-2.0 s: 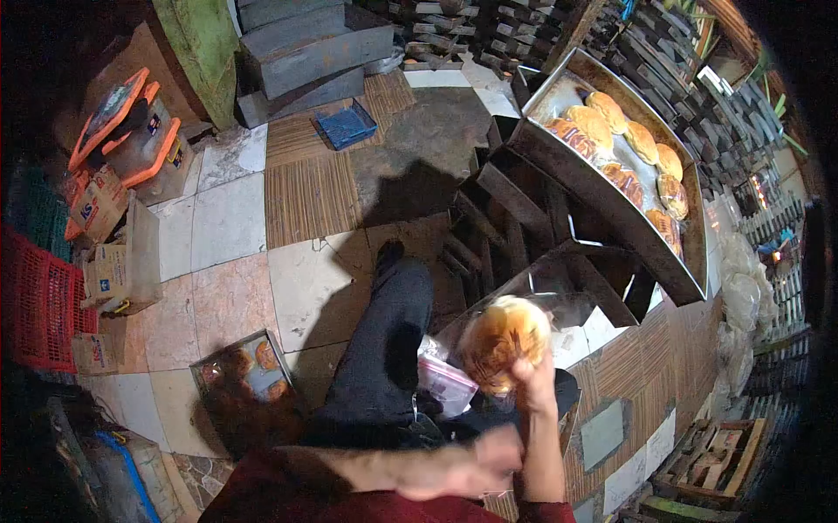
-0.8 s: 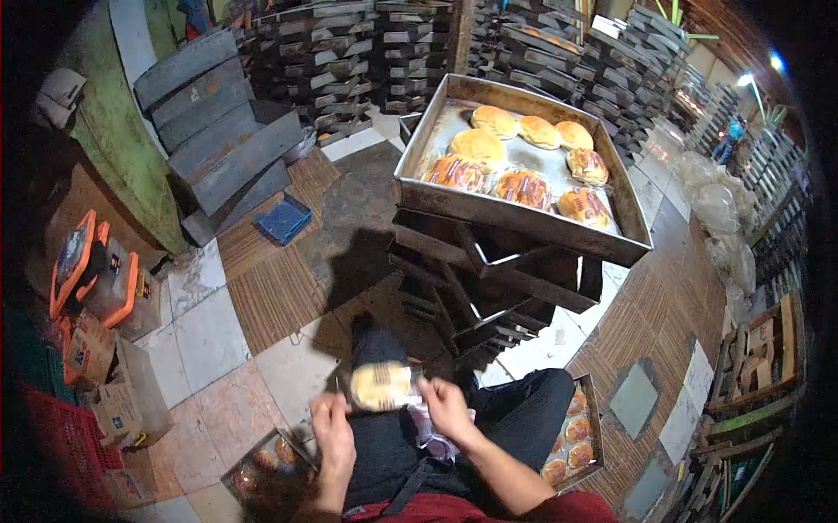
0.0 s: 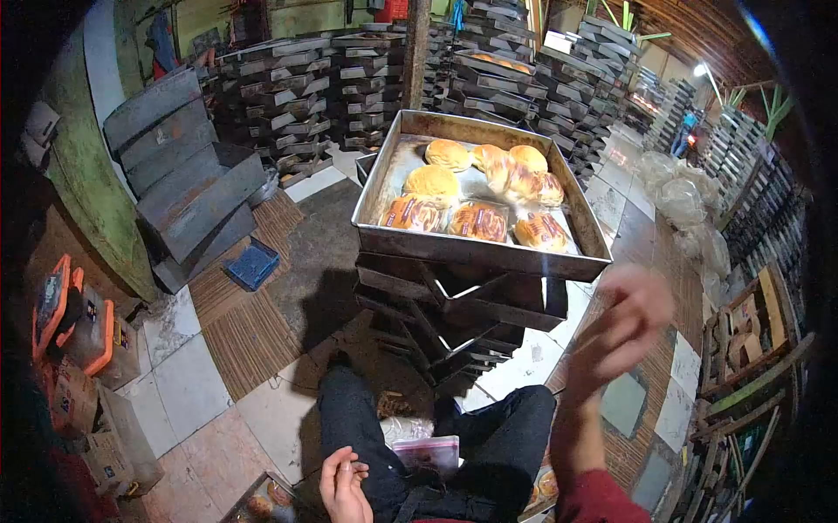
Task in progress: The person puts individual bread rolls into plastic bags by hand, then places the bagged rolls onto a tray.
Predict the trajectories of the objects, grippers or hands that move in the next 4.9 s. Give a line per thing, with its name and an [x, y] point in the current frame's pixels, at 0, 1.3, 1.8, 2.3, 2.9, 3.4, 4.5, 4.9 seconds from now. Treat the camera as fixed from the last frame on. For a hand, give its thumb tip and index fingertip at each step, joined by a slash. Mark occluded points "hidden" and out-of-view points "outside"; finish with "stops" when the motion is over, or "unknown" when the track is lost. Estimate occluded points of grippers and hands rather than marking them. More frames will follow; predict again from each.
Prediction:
golden bread roll: [432, 184] [432, 184] [432, 184] [419, 170] [456, 413] [443, 418] [377, 398] [347, 378]
clear printed plastic bag: hidden [400, 427] [392, 357] [346, 365] [380, 412] [398, 432] [389, 398] [365, 378]
left hand: [344, 462]/[349, 449] [307, 451]/[326, 434] [293, 370]/[307, 386] [295, 398]/[310, 418] [340, 431]/[340, 425] [360, 432]/[352, 415] [338, 392]/[382, 387] [268, 391]/[313, 361]
right hand: [623, 301]/[627, 273] [427, 440]/[419, 430] [371, 155]/[375, 143] [410, 150]/[414, 162] [461, 413]/[457, 381] [443, 441]/[448, 394] [380, 486]/[369, 445] [396, 482]/[385, 472]

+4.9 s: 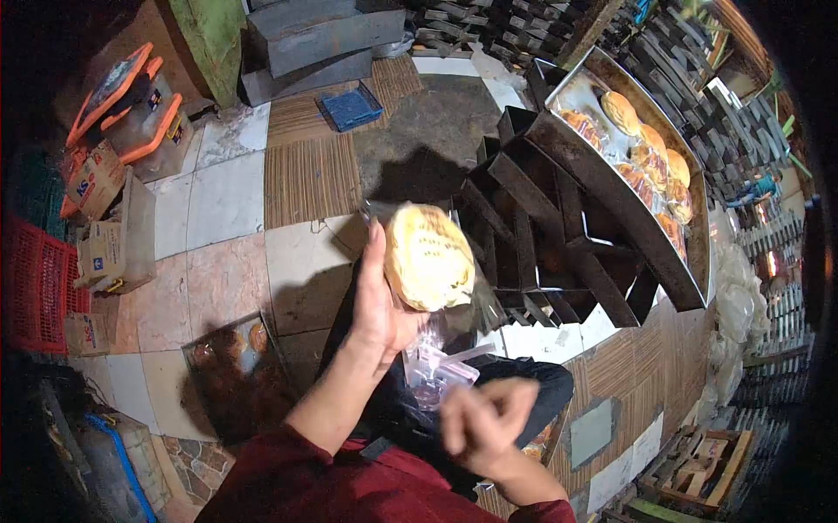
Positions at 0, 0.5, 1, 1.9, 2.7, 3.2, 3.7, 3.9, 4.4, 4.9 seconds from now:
golden bread roll: [428, 256] [422, 253] [505, 342] [378, 427] [511, 307] [605, 120] stops
clear printed plastic bag: [428, 265] [427, 271] [509, 329] [376, 420] [509, 304] [605, 120] stops
clear printed plastic bag: hidden hidden hidden hidden hidden hidden hidden hidden [476, 398] [427, 205]
left hand: [366, 225]/[430, 217] [381, 219]/[407, 202] [470, 384]/[517, 437] [413, 408]/[405, 407] [368, 343]/[380, 332] [379, 348]/[388, 341] [439, 370]/[445, 374] [415, 379]/[434, 407] [422, 368]/[441, 372] [411, 230]/[405, 249]
right hand: [451, 403]/[454, 388] [463, 359]/[470, 354] [522, 368]/[529, 292] [443, 408]/[443, 405] [571, 333]/[635, 273] [463, 362]/[462, 335] [436, 395]/[437, 384] [434, 389]/[431, 381] [517, 476]/[512, 464] [655, 220]/[665, 196]

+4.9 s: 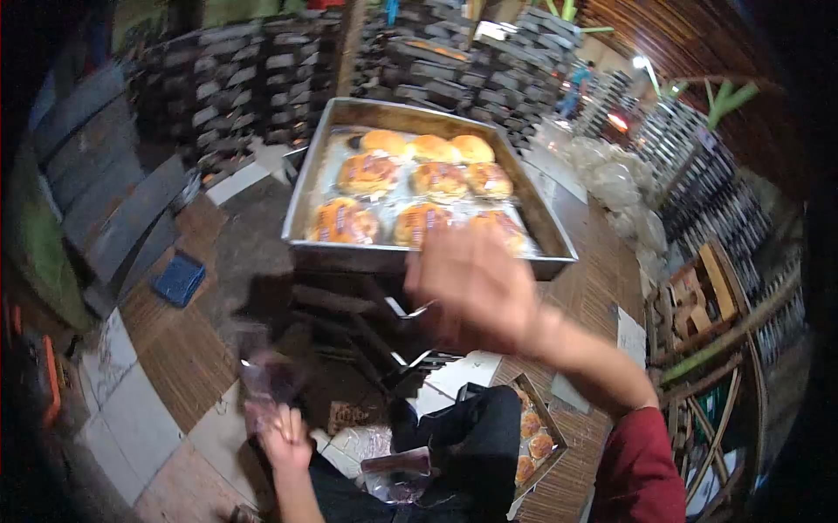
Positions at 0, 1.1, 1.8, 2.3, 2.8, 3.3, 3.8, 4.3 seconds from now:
golden bread roll: [384, 143] [527, 216] [456, 445] [463, 482] [432, 459] [499, 444] [339, 435] [318, 447]
clear printed plastic bag: [266, 379] [346, 416] [391, 466] [372, 489] [377, 453] [491, 423] [346, 439] [334, 450]
left hand: [269, 408]/[276, 427] [291, 421]/[304, 421] [364, 487]/[357, 482] [354, 488]/[352, 491] [296, 470]/[263, 459] outside/[407, 463] [292, 444]/[340, 424] [242, 474]/[278, 434]
right hand: [434, 305]/[425, 282] [536, 204]/[522, 182] [487, 439]/[454, 429] [486, 463]/[461, 460] [448, 466]/[439, 439] outside/[515, 457] [376, 507]/[368, 502] outside/[398, 518]

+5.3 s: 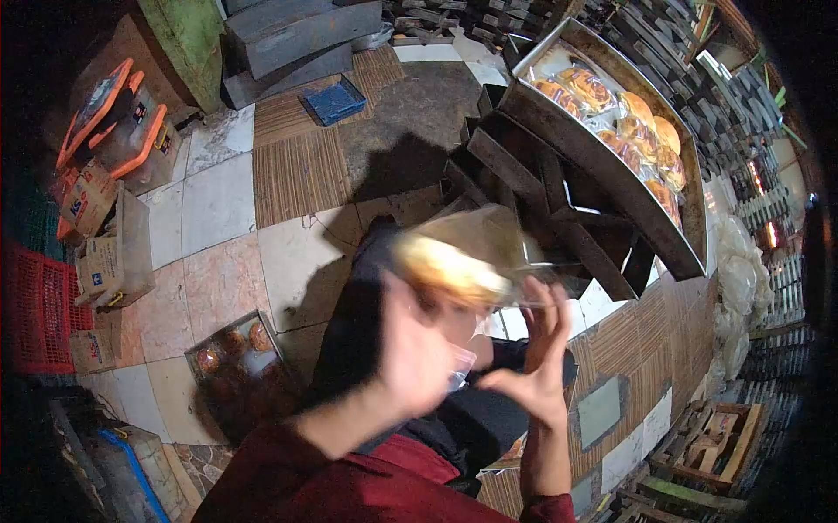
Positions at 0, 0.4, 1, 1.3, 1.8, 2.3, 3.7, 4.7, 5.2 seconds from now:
golden bread roll: [449, 272] [390, 377] [385, 405] [385, 295] [469, 279] [580, 60] stops
golden bread roll: [636, 110] [636, 110] [636, 110] [636, 110] [636, 110] [636, 110] [636, 110] [693, 131] [470, 382]
clear printed plastic bag: [465, 261] [388, 362] [389, 399] [385, 295] [470, 276] [580, 60] stops
clear printed plastic bag: hidden hidden hidden hidden hidden hidden [402, 180] [437, 238] [458, 364]
left hand: [398, 303]/[456, 296] [322, 341]/[331, 335] [384, 377]/[378, 378] [351, 301]/[351, 299] [320, 344]/[329, 318] [350, 332]/[356, 316] [365, 220]/[393, 236] [392, 230]/[419, 251] [454, 330]/[454, 296]
right hand: [482, 379]/[533, 300] [397, 364]/[405, 345] [430, 388]/[435, 387] [444, 311]/[442, 330] [501, 314]/[567, 231] [452, 343]/[457, 313] [638, 200]/[656, 186] [709, 132]/[709, 124] [508, 374]/[518, 355]

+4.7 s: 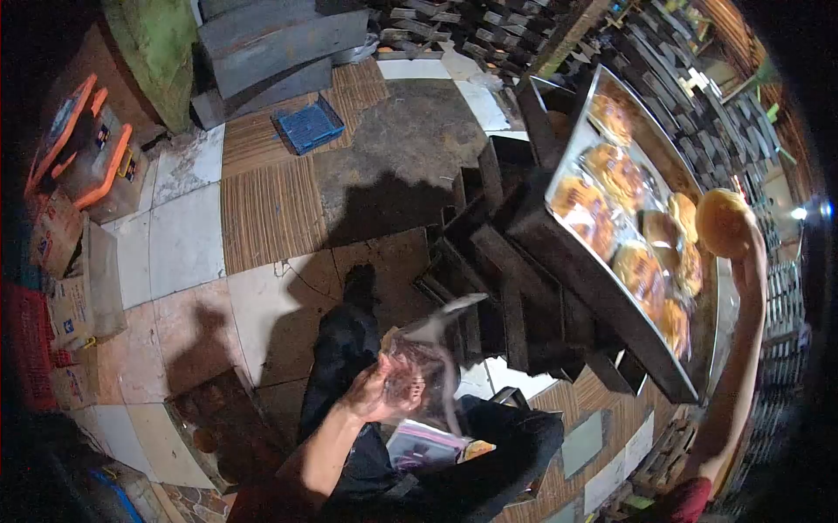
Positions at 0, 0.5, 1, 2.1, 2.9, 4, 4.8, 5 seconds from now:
golden bread roll: [723, 222] [458, 491] [429, 446] [397, 381] [376, 445] [371, 419] [651, 169] [651, 169]
clear printed plastic bag: [429, 360] [421, 450] [417, 405] [402, 364] [377, 414] [370, 414] [651, 169] [651, 169]
left hand: [377, 349]/[408, 374] [449, 470]/[449, 435] [387, 429]/[453, 441] [333, 462]/[395, 433] outside/[367, 507] [338, 453]/[339, 458] [366, 481]/[368, 465] [384, 472]/[388, 461]
right hand: [741, 230]/[739, 213] [499, 496]/[510, 474] outside/[444, 514] [458, 515]/[465, 504] [387, 488]/[396, 453] [422, 457]/[423, 462] [556, 505]/[577, 480] [419, 469]/[414, 450]

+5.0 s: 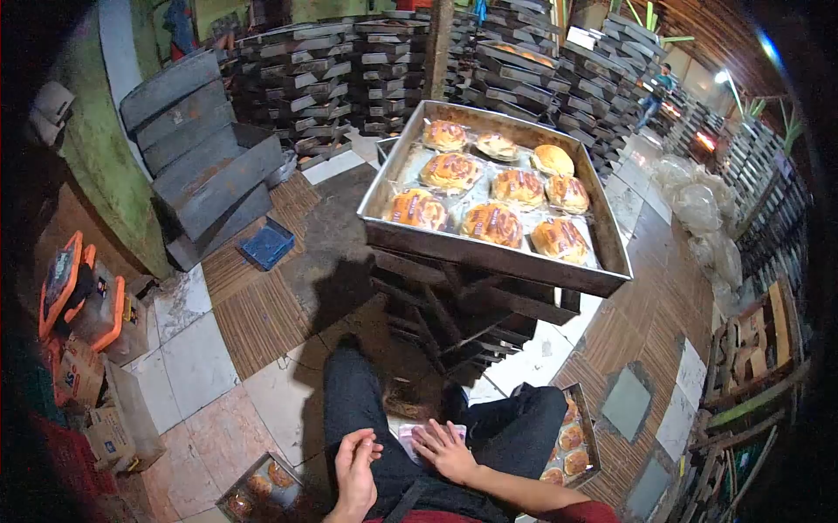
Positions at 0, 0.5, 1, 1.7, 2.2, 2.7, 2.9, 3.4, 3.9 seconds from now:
golden bread roll: [553, 161] [553, 161] [553, 161] [553, 161] [554, 153] [477, 398] [479, 422] [439, 429] [408, 410]
clear printed plastic bag: hidden hidden [434, 432] [291, 321] [361, 338] [426, 425] [412, 421] [414, 401] [409, 418]
left hand: [368, 440]/[370, 432] [387, 450]/[414, 464] [385, 441]/[395, 442] [322, 331]/[325, 342] [324, 335]/[345, 348] [412, 396]/[412, 392] [369, 404]/[364, 385] [398, 436]/[422, 380] [411, 428]/[379, 365]
right hand: [428, 460]/[415, 443] [429, 451]/[432, 448] [496, 463]/[492, 452] [538, 135]/[540, 130] [547, 137]/[549, 144] [485, 399]/[495, 362] [489, 422]/[484, 395] [438, 478]/[439, 440] [400, 504]/[402, 428]

